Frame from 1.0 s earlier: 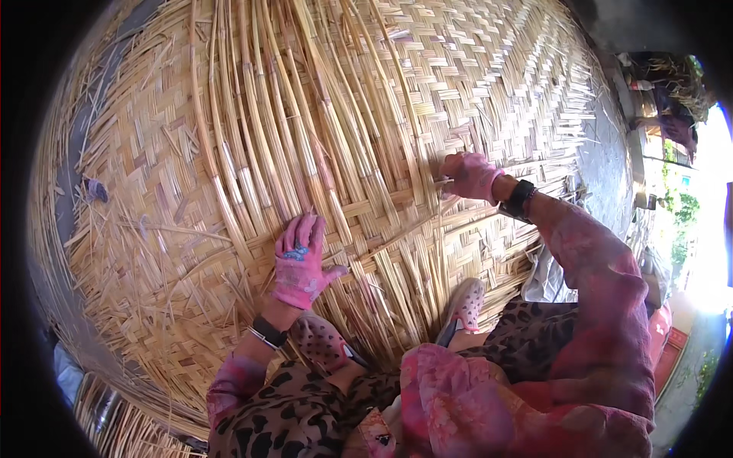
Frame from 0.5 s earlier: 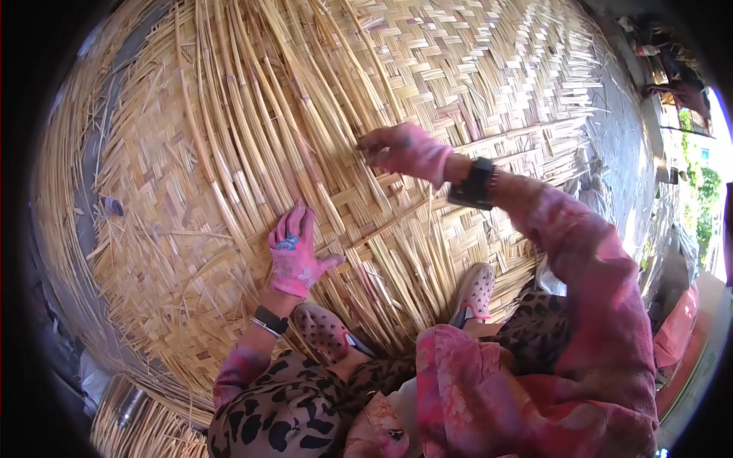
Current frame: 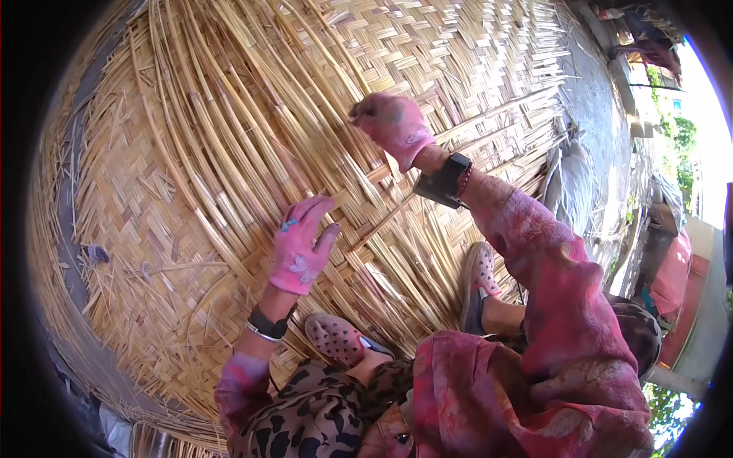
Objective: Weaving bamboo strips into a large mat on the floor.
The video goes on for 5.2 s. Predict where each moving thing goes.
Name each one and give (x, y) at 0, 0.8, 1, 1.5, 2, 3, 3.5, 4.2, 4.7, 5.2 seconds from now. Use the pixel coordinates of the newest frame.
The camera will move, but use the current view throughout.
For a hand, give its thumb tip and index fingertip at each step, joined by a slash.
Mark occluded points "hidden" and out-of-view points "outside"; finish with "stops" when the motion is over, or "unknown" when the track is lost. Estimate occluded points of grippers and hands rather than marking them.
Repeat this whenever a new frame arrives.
small dark weaving knife: (355, 112) (383, 121) (369, 119) (361, 118) (344, 124) (338, 136) (327, 140) hidden hidden (378, 123)
left hand: (330, 229)/(325, 197) (331, 171)/(319, 149) (331, 147)/(322, 137) (317, 171)/(311, 156) (339, 202)/(338, 186) (331, 210)/(328, 192) (331, 236)/(332, 221) (383, 289)/(397, 249) (379, 288)/(394, 253) (356, 298)/(360, 266)
right hand: (352, 125)/(360, 117) (379, 132)/(388, 126) (372, 125)/(371, 113) (353, 141)/(354, 132) (341, 136)/(349, 123) (332, 160)/(335, 136) (324, 159)/(332, 140) (476, 133)/(489, 138) (503, 109)/(516, 114) (377, 128)/(380, 129)

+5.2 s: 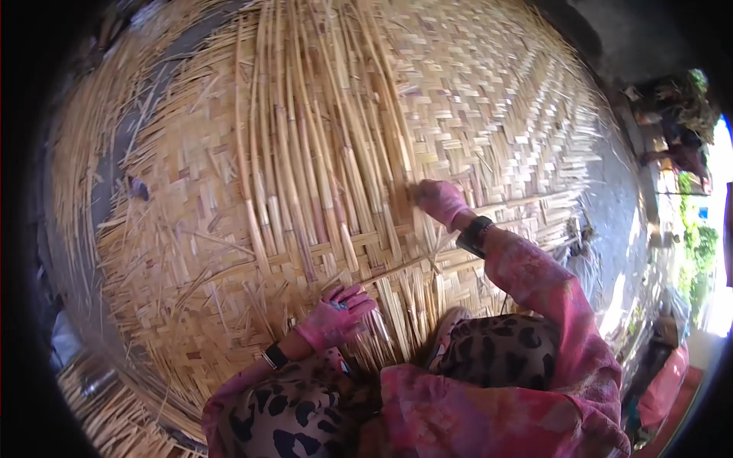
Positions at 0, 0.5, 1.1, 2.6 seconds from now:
small dark weaving knife: (417, 191) (482, 155) (490, 83) (402, 238)
left hand: (351, 329)/(364, 304) (205, 403)/(207, 404) (196, 415)/(201, 414) (208, 425)/(208, 427)
right hand: (415, 196)/(417, 197) (476, 152)/(473, 157) (488, 90)/(477, 87) (408, 240)/(401, 235)

